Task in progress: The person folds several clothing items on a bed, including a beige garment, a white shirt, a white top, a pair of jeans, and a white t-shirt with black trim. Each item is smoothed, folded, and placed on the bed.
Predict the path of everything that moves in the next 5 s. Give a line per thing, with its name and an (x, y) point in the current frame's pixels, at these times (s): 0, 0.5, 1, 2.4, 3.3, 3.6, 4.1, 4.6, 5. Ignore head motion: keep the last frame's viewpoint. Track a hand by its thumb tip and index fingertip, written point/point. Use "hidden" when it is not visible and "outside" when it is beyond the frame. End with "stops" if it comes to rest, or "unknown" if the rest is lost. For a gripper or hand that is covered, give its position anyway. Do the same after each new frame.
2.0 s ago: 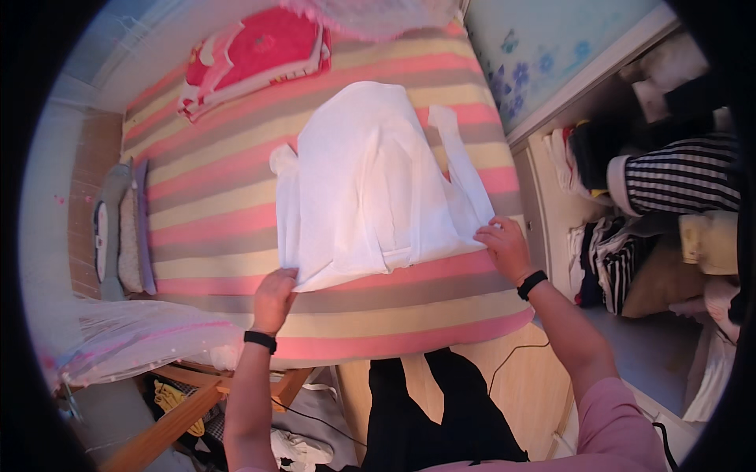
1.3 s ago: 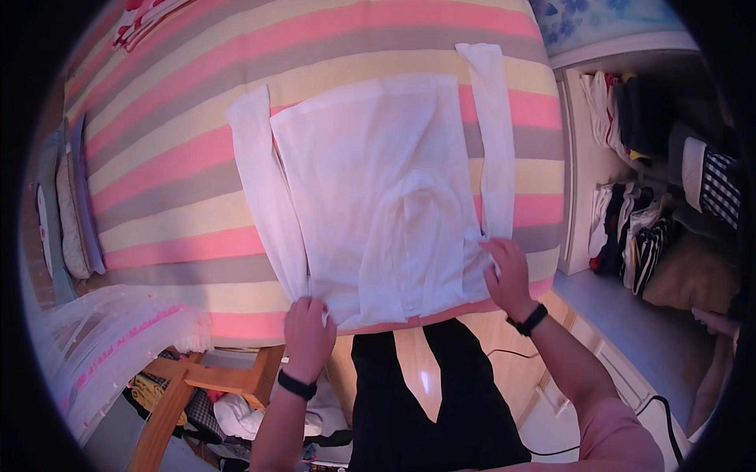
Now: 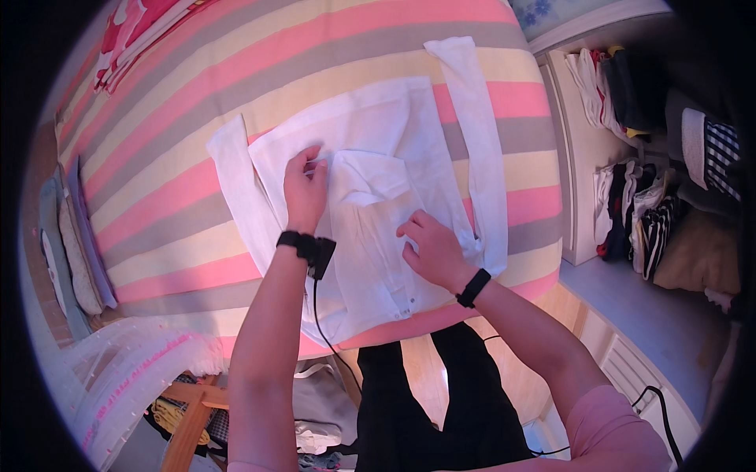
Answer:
white hooded shirt: (364, 203) (362, 203) (362, 203) (364, 200) (359, 205) (368, 206) (346, 208) (319, 245) (371, 210)
left hand: (330, 162)/(325, 153) (357, 230)/(347, 237) (355, 231)/(346, 238) (332, 148)/(329, 147) (294, 206)/(286, 192) (298, 304)/(290, 309) (331, 321)/(323, 318) (337, 337)/(334, 344) (340, 338)/(337, 328)
right hand: (410, 242)/(406, 235) (389, 224)/(396, 217) (398, 226)/(404, 226) (393, 245)/(398, 241) (397, 246)/(397, 235) (361, 264)/(359, 257) (224, 174)/(229, 139) (222, 157)/(209, 131) (401, 134)/(408, 127)

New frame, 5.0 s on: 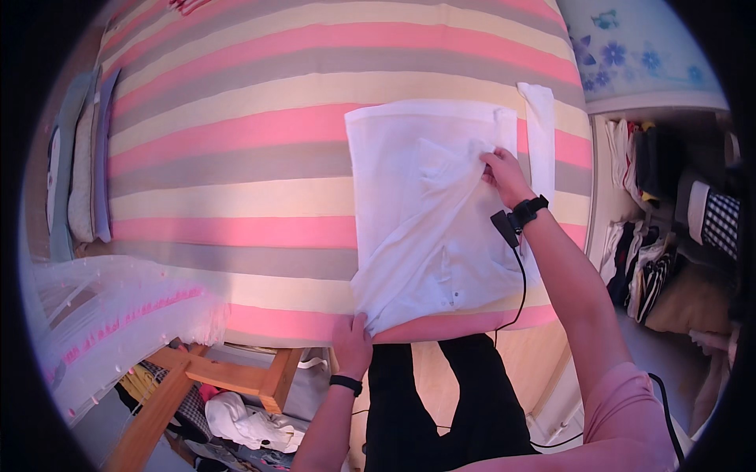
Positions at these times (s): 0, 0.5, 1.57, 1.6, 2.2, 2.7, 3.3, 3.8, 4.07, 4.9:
white hooded shirt: (435, 210) (437, 203) (433, 208) (433, 209) (453, 207) (437, 210) (436, 207) (441, 203) (437, 205) (437, 251)
left hand: (364, 331)/(364, 320) (399, 311)/(389, 278) (520, 303)/(518, 280) (518, 303)/(515, 282) (509, 326)/(505, 323) (484, 348)/(485, 331) (377, 137)/(377, 151) (361, 138)/(361, 148) (376, 158)/(368, 162) (336, 350)/(342, 345)
right hand: (478, 150)/(480, 147) (486, 141)/(489, 129) (547, 119)/(545, 121) (557, 121)/(554, 123) (616, 156)/(627, 156) (487, 239)/(491, 215) (502, 287)/(509, 282) (496, 305)/(501, 298) (499, 273)/(506, 266) (525, 325)/(517, 324)

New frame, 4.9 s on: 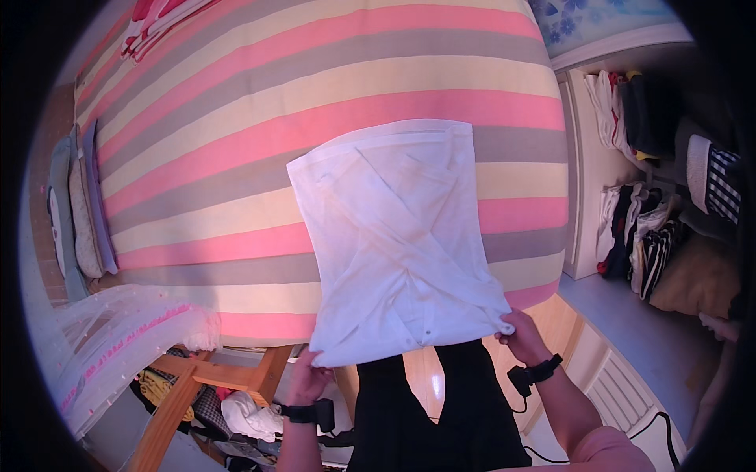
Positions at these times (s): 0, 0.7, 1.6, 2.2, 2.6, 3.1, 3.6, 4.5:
white hooded shirt: (399, 242) (382, 187) (382, 234) (367, 241) (313, 253) (331, 240) (329, 260) outside
left hand: (314, 346)/(319, 341) (321, 246)/(320, 248) (465, 287)/(463, 256) (452, 297)/(449, 275) (324, 298)/(332, 288) (324, 275)/(331, 276) (339, 296)/(341, 284) outside
right hand: (503, 312)/(495, 311) (464, 202)/(477, 195) (460, 196)/(466, 192) (461, 183)/(462, 180) (303, 225)/(315, 201) (375, 265)/(390, 254) (391, 278)/(391, 264) outside

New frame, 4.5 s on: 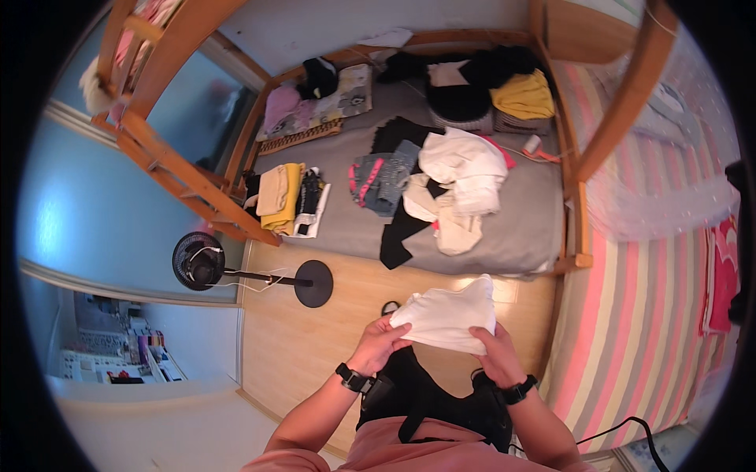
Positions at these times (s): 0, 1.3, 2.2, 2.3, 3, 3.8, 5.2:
white hooded shirt: (446, 316) (274, 181) (275, 182) (275, 182) (275, 182) hidden hidden
white lace-trimmed top: (465, 168) (465, 168) (443, 168) (436, 167) (372, 210) (660, 433) hidden
left hand: (407, 324)/(411, 316) (267, 209)/(261, 200) (406, 201)/(412, 190) (409, 203)/(415, 192) (354, 139)/(386, 164) (689, 316)/(691, 302) unknown
right hand: (472, 329)/(470, 316) (285, 220)/(293, 212) (423, 178)/(425, 173) (402, 185)/(404, 175) (354, 209)/(378, 179) unknown

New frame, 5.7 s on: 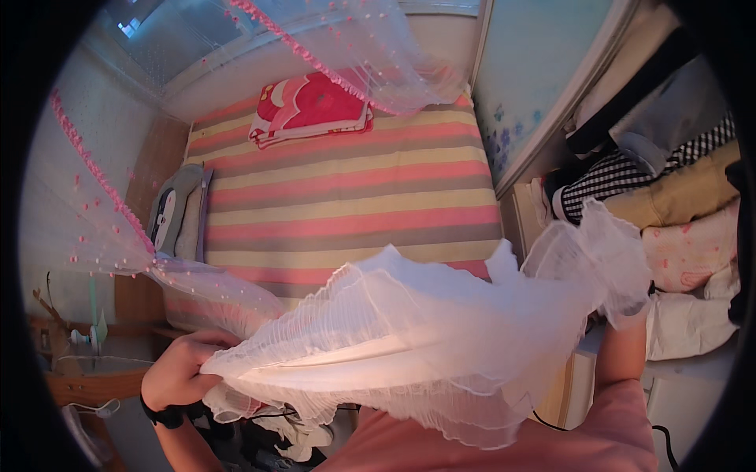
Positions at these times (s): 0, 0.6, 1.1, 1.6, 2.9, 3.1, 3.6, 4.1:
white lace-trimmed top: (425, 336) (366, 161) (393, 212) (408, 266) (396, 234) (396, 180) (403, 194) (400, 246)
left hand: (225, 376)/(239, 365) (234, 147)/(241, 136) (313, 287)/(321, 279) (353, 348)/(362, 342) (304, 206)/(300, 206) (275, 159)/(276, 160) (296, 238)/(295, 240) (319, 314)/(322, 312)
right hand: (586, 252)/(570, 243) (506, 104)/(498, 102) (484, 259)/(480, 255) (477, 324)/(471, 318) (488, 197)/(493, 195) (497, 126)/(501, 121) (498, 244)/(491, 235) (479, 309)/(479, 296)

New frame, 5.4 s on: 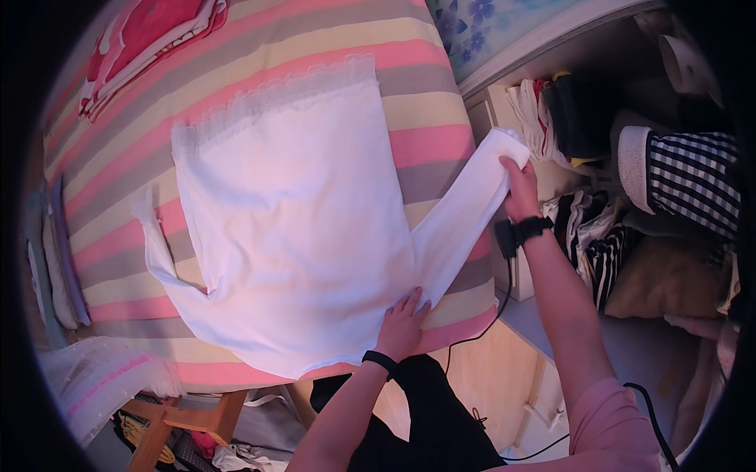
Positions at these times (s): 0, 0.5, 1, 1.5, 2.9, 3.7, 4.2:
left hand: (416, 328)/(428, 304) (434, 284)/(431, 278) (422, 287)/(419, 280) (412, 286)/(402, 289) (428, 309)/(430, 294) (399, 289)/(401, 286) (398, 306)/(391, 303)
right hand: (500, 155)/(500, 151) (437, 281)/(457, 269) (437, 295)/(442, 280) (450, 275)/(449, 256) (503, 260)/(514, 251) (464, 294)/(462, 288) (447, 300)/(447, 286)

